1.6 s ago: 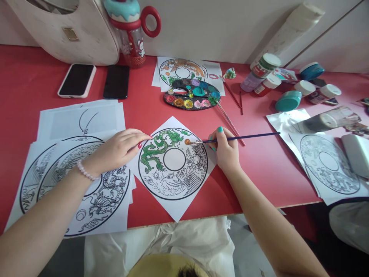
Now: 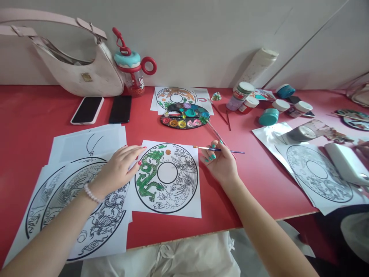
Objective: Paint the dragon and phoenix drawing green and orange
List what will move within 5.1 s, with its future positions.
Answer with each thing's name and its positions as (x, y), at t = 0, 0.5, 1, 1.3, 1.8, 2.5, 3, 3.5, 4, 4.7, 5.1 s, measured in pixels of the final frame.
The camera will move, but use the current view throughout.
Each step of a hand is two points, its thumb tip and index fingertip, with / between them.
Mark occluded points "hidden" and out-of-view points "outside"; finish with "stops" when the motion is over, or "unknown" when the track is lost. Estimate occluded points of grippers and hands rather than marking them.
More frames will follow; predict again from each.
blue-handled paintbrush: (220, 150) (219, 150) (218, 151) (217, 157) (197, 179) (195, 180) (196, 179) (198, 181) (198, 182) (201, 183) (206, 181)
dragon and phoenix drawing with green dragon: (168, 173) (168, 182) (165, 190) (165, 190) (165, 190) (165, 190) (165, 190) (165, 190) (165, 190) (165, 190) (163, 188)
left hand: (139, 163)/(147, 150) (139, 161)/(146, 151) (139, 162)/(146, 155) (140, 164)/(150, 157) (140, 163)/(150, 157) (140, 163)/(150, 157) (140, 164)/(150, 157) (140, 164)/(151, 157) (140, 164)/(151, 157) (142, 166)/(151, 158) (139, 163)/(146, 157)
right hand: (217, 140)/(214, 147) (213, 143)/(213, 149) (212, 144)/(212, 149) (202, 153)/(204, 153) (181, 177)/(180, 175) (181, 176)/(180, 174) (181, 176)/(180, 175) (182, 176)/(182, 176) (181, 177)/(181, 178) (182, 176)/(182, 177) (189, 170)/(181, 167)

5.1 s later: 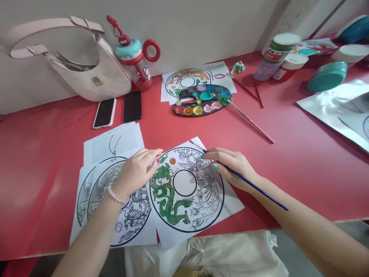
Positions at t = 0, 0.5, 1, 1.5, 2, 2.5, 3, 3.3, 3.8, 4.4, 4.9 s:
blue-handled paintbrush: (236, 175) (230, 162) (228, 158) (249, 173) (243, 177) (244, 178) (244, 177) (242, 178) (240, 178) stops
dragon and phoenix drawing with green dragon: (185, 183) (190, 171) (202, 169) (198, 181) stops
left hand: (157, 159)/(163, 152) (156, 161)/(163, 153) (163, 185)/(177, 178) (162, 166)/(171, 153) (164, 166)/(173, 154) stops
right hand: (213, 163)/(203, 160) (215, 151)/(209, 147) (216, 148)/(209, 143) (211, 162)/(209, 167) (209, 174)/(213, 174) (209, 176)/(213, 175) (208, 175)/(213, 177) stops

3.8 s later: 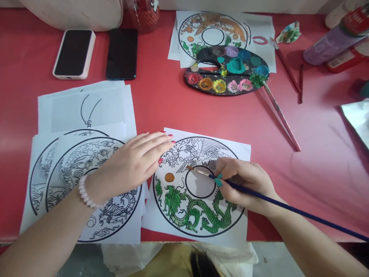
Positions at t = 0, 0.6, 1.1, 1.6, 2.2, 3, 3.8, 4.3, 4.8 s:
blue-handled paintbrush: (277, 203) (275, 202) (273, 202) (271, 205) (270, 207) (273, 205) (263, 200) stops

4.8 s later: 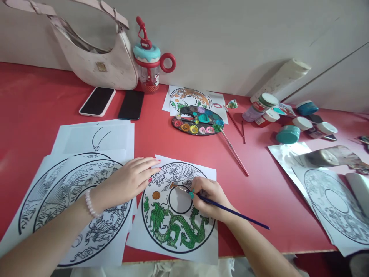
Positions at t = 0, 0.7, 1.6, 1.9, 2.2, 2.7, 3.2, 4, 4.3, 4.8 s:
right hand: (196, 196)/(200, 198) (192, 198)/(196, 203) (190, 199)/(193, 203) (192, 199)/(195, 203) (193, 198)/(196, 203) (192, 197)/(195, 201) (193, 196)/(197, 201) (196, 192)/(199, 195) (198, 190)/(203, 193) (198, 188)/(203, 191)

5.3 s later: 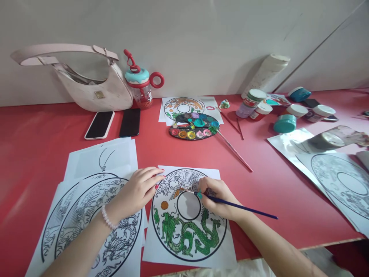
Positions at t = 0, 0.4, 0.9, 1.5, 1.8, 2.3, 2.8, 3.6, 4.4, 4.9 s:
blue-handled paintbrush: (229, 204) (229, 204) (230, 206) (232, 200) (230, 196) (232, 189) (236, 186) (228, 164) (232, 178) (224, 184)
dragon and phoenix drawing with green dragon: (189, 206) (189, 206) (189, 206) (189, 206) (189, 206) (189, 206) (194, 200) (190, 183) (187, 180) (187, 180)
left hand: (156, 184)/(166, 177) (156, 184)/(167, 176) (157, 185)/(167, 177) (156, 184)/(166, 177) (157, 183)/(167, 178) outside outside (164, 212)/(163, 165) (163, 192)/(163, 168) (162, 186)/(164, 166)
right hand: (204, 195)/(207, 196) (204, 198)/(206, 199) (204, 198)/(207, 200) (203, 193)/(209, 194) (202, 190)/(209, 191) (203, 183)/(209, 187) (207, 182)/(212, 184) (202, 160)/(209, 163) (205, 168)/(208, 174) (200, 172)/(204, 179)

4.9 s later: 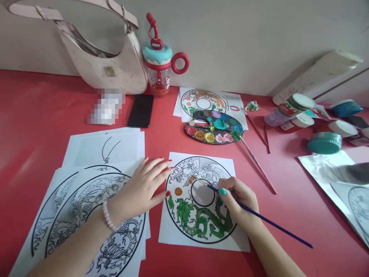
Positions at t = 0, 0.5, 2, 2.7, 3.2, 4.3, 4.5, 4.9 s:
blue-handled paintbrush: (251, 211) (251, 210) (247, 219) (247, 221) (243, 222) (248, 217) stops
right hand: (219, 187)/(223, 196) (218, 190)/(224, 200) (215, 199)/(218, 209) (215, 200)/(219, 211) (213, 202)/(215, 210) (215, 194)/(218, 204) (217, 191)/(218, 200) (216, 191)/(217, 200)

